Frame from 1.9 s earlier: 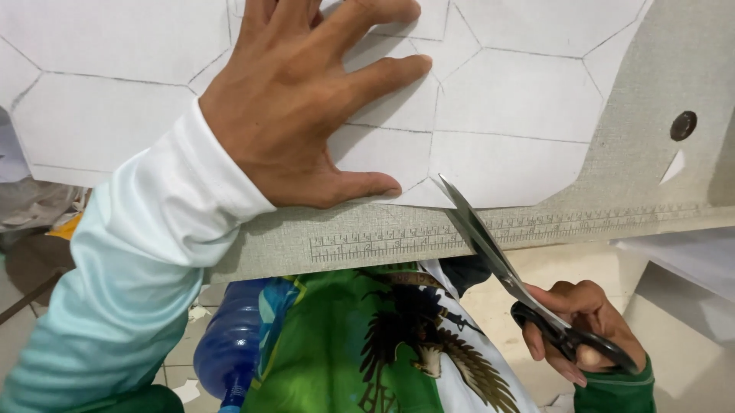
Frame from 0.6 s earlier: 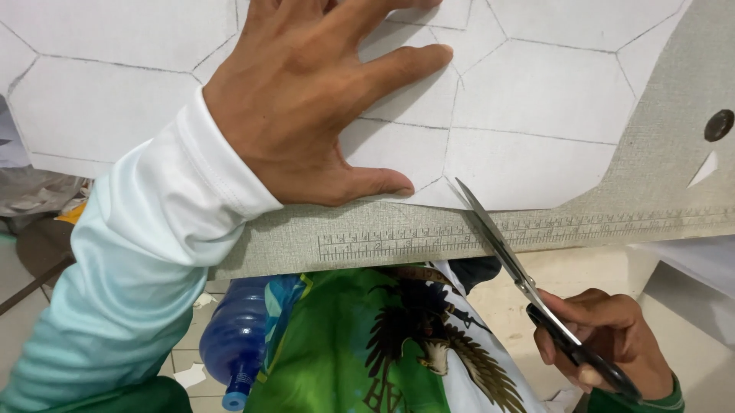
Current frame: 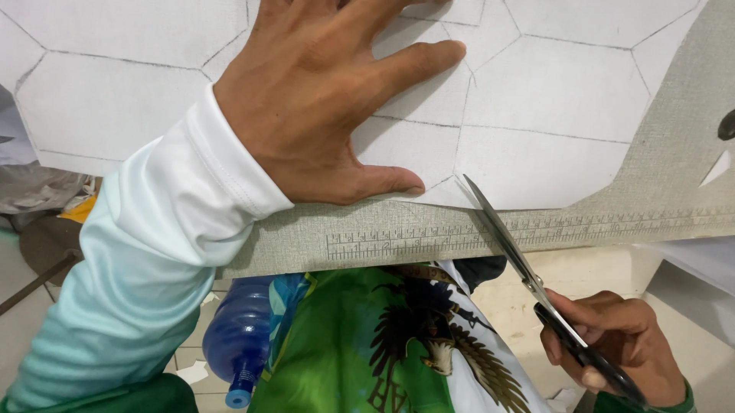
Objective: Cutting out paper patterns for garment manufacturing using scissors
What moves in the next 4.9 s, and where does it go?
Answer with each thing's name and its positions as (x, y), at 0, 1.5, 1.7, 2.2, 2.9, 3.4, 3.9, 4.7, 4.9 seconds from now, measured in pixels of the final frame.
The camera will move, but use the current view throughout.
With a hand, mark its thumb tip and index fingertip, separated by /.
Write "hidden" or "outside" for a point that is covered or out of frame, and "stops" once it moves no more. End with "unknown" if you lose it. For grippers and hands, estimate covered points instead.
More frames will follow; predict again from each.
black-handled scissors: (533, 283) (545, 287) (545, 287) (546, 287) (545, 287) (537, 290) (532, 313) (522, 324) (526, 330)
white paper sheet with drawn pattern: (350, 63) (350, 63) (350, 63) (350, 63) (350, 63) (349, 67) (340, 117) (346, 119) (346, 122)
left hand: (408, 201)/(443, 54) (407, 205)/(440, 61) (406, 204)/(439, 59) (407, 201)/(436, 58) (406, 203)/(435, 60) (405, 209)/(444, 54) (485, 225)/(470, 119) (504, 221)/(490, 221) (506, 217)/(478, 224)
right hand: (581, 355)/(551, 293) (577, 372)/(561, 293) (578, 374)/(564, 294) (591, 376)/(560, 293) (586, 377)/(562, 291) (572, 379)/(554, 296) (553, 406)/(548, 323) outside/(536, 339) outside/(536, 340)

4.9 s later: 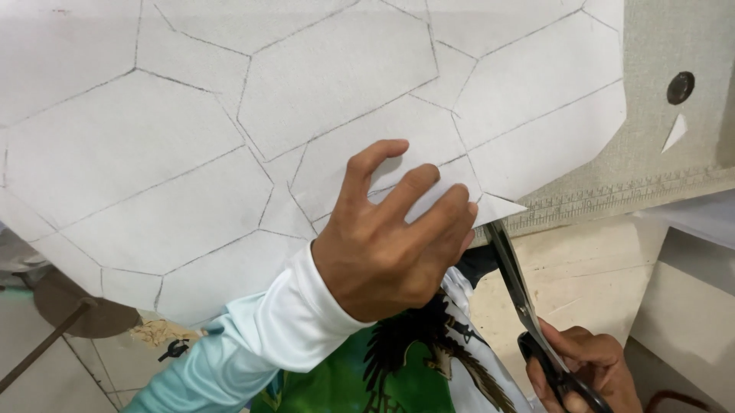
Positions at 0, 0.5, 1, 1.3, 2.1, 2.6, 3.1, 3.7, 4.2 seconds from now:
black-handled scissors: (526, 313) (530, 300) (528, 295) (526, 298) (522, 297) (522, 298) (522, 292) (520, 287) (520, 285)
white paper sheet with drawn pattern: (316, 138) (319, 135) (319, 134) (320, 135) (322, 132) (328, 129) (327, 128) (329, 124) (333, 119)
right hand: (562, 400)/(537, 322) (567, 389)/(545, 311) (565, 384)/(543, 306) (558, 386)/(541, 308) (543, 392)/(541, 310) (536, 391)/(542, 311) (543, 384)/(539, 302) (541, 377)/(535, 295) (547, 377)/(537, 296)

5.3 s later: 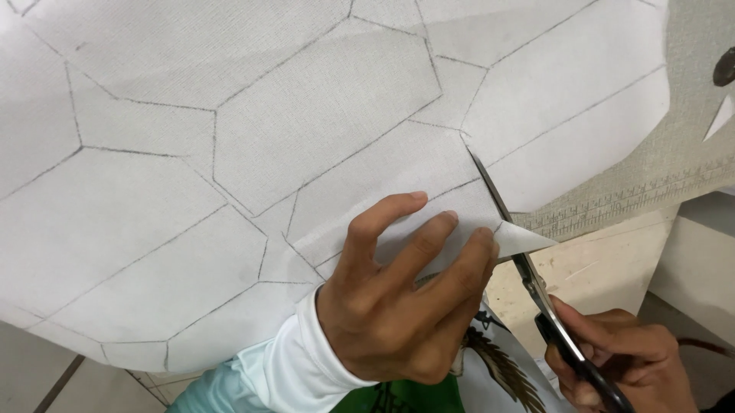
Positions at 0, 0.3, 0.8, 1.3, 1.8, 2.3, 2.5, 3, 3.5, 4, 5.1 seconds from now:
black-handled scissors: (533, 282) (533, 280) (528, 277) (526, 274) (531, 287) (583, 312) (652, 281) (615, 282) (574, 320) (528, 291) (529, 295)
white paper sheet with drawn pattern: (318, 174) (318, 173) (317, 171) (321, 167) (314, 173) (368, 222) (355, 187) outside (234, 69) (226, 46) (226, 46)
left hand: (466, 265)/(476, 253) (467, 266)/(476, 258) (476, 257)/(477, 257) (494, 249)/(483, 260) (503, 262)/(492, 267) (380, 352)/(367, 357) (497, 255)/(497, 201) (395, 201)/(458, 44) (405, 325)/(485, 172) (407, 303)/(449, 182) (416, 312)/(451, 187)
right hand: (561, 386)/(553, 296) (567, 391)/(550, 292) (559, 387)/(551, 292) (556, 386)/(541, 290) (559, 380)/(546, 291) (614, 359)/(592, 324) (643, 363)/(659, 294) (611, 359)/(618, 285) (608, 410)/(580, 314) (559, 370)/(540, 297) (560, 372)/(536, 295)

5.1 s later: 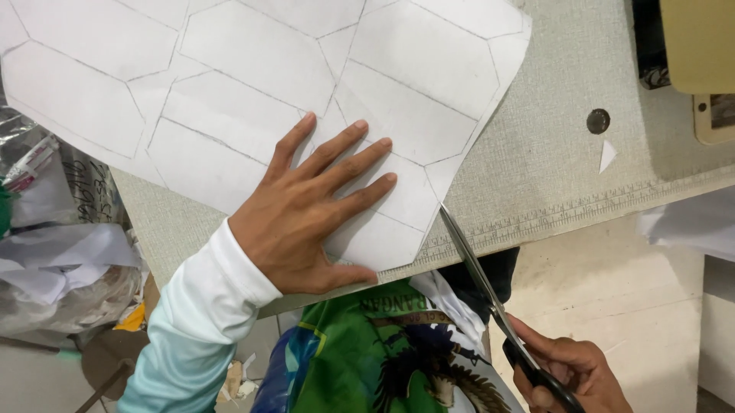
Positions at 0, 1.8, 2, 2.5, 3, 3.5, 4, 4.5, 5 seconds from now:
black-handled scissors: (498, 313) (524, 308) (548, 301) (507, 326) (511, 341) (492, 316) (490, 317) (490, 314) (497, 320)
white paper sheet with drawn pattern: (273, 101) (273, 101) (273, 101) (273, 101) (278, 121) (288, 121) stops
left hand: (379, 285)/(395, 181) (409, 293)/(401, 194) outside/(438, 351) (390, 304)/(415, 196) (405, 301)/(421, 220) (402, 303)/(419, 234) (405, 302)/(418, 234) (405, 301)/(418, 232) (400, 304)/(416, 235)
right hand: (526, 382)/(508, 317) (554, 384)/(536, 320) (573, 382)/(561, 309) (520, 396)/(517, 330) (541, 398)/(518, 340) (527, 386)/(498, 317) (516, 388)/(494, 318) (515, 397)/(499, 320) (508, 388)/(514, 330)

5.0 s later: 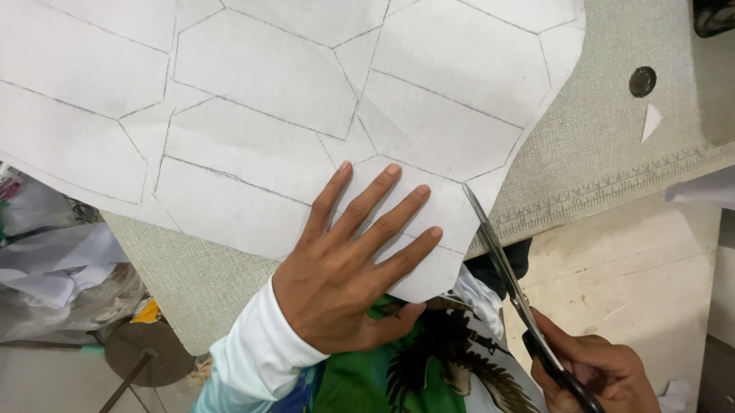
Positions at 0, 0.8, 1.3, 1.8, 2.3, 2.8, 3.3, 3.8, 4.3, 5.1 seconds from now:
black-handled scissors: (521, 304) (524, 307) (522, 308) (521, 306) (518, 307) (518, 308) (520, 321) (506, 332) (505, 339) (521, 329)
white paper sheet with drawn pattern: (286, 119) (286, 119) (286, 119) (286, 119) (286, 119) (286, 119) (244, 163) (327, 125) (339, 139) (339, 139)
left hand: (425, 307)/(440, 234) (424, 303)/(437, 232) (427, 303)/(437, 231) (425, 301)/(438, 231) (427, 299)/(438, 232) (418, 303)/(433, 240) (387, 310)/(349, 252) (369, 262)/(360, 161) (416, 311)/(383, 210) (390, 298)/(385, 233)
right hand: (537, 374)/(540, 313) (551, 393)/(541, 314) (584, 397)/(543, 316) (581, 380)/(555, 335) (555, 394)/(536, 313) (542, 397)/(531, 320) (570, 383)/(541, 322) (548, 400)/(523, 328) outside/(520, 334) (597, 401)/(535, 331)

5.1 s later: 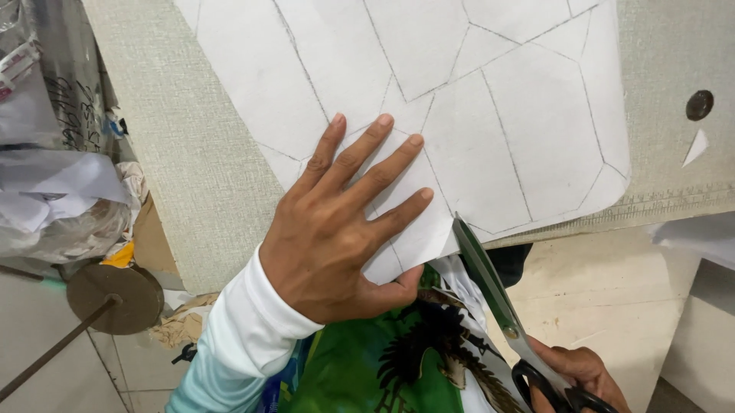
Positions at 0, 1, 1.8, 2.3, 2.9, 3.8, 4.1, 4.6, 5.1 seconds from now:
black-handled scissors: (512, 333) (515, 335) (515, 335) (512, 327) (505, 322) (500, 316) (497, 314) (493, 308) (487, 305)
left hand: (419, 267)/(429, 199) (439, 252)/(429, 195) (441, 251)/(432, 194) (441, 252)/(432, 192) (436, 254)/(432, 190) (437, 256)/(437, 185) stops
right hand: (577, 412)/(526, 337) (543, 410)/(536, 344) (553, 412)/(535, 343) (548, 405)/(531, 335) (574, 396)/(531, 331) (582, 374)/(517, 326) (572, 390)/(522, 328) (505, 404)/(512, 317) (500, 397)/(507, 313)

